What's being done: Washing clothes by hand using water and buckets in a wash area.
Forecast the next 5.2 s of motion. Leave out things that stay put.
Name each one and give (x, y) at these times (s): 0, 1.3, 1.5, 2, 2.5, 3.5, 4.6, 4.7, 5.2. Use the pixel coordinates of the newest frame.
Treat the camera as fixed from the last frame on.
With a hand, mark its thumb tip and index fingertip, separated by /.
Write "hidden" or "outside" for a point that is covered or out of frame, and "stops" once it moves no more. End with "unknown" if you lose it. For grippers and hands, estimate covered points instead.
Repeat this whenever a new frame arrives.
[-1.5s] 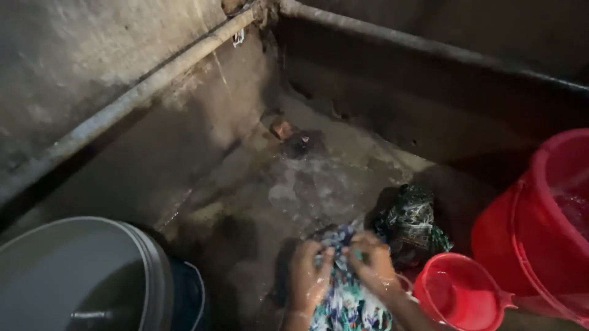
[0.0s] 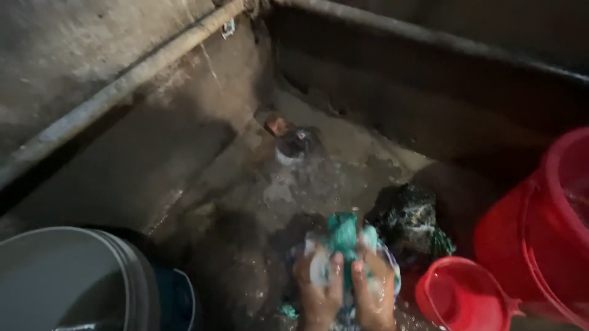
teal and purple floral cloth: (345, 267) (348, 310) (353, 305) (357, 294) (347, 288) (359, 292) (361, 301) (363, 302) (365, 295)
red plastic mug: (462, 296) (462, 296) (462, 296) (462, 296) (462, 296) (462, 296) (421, 254) (402, 239) (399, 201)
left hand: (341, 257)/(333, 257) (338, 293)/(329, 298) (337, 260)/(328, 271) (308, 248)/(303, 235) (335, 288)/(326, 275) (335, 249)/(326, 252) (368, 265)/(367, 256) (370, 261)/(368, 254) (373, 252)/(371, 242)
right hand: (345, 264)/(347, 247) (348, 285)/(345, 281) (349, 256)/(355, 259) (365, 234)/(367, 235) (333, 304)/(345, 269) (354, 237)/(361, 240) (443, 222)/(442, 206) (432, 222)/(431, 208) (424, 222)/(431, 217)

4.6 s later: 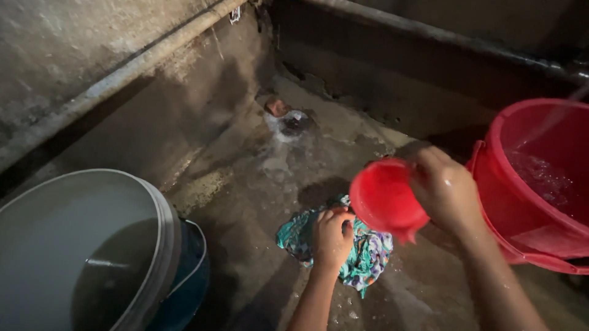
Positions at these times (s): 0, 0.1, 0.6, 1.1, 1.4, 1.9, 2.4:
red plastic mug: (388, 196) (374, 182) (374, 155) (382, 163) (435, 169) (573, 158) (532, 195)
left hand: (350, 223)/(350, 215) (353, 221)/(351, 215) (356, 215)/(355, 207) (352, 168)/(345, 166) (396, 145)/(398, 138) (540, 155)/(530, 122) (538, 172)/(533, 145)
right hand: (411, 177)/(410, 165) (401, 176)/(401, 165) (396, 180)/(401, 174) (406, 166)/(437, 147) (446, 141)/(438, 115) outside (529, 185)/(530, 188)

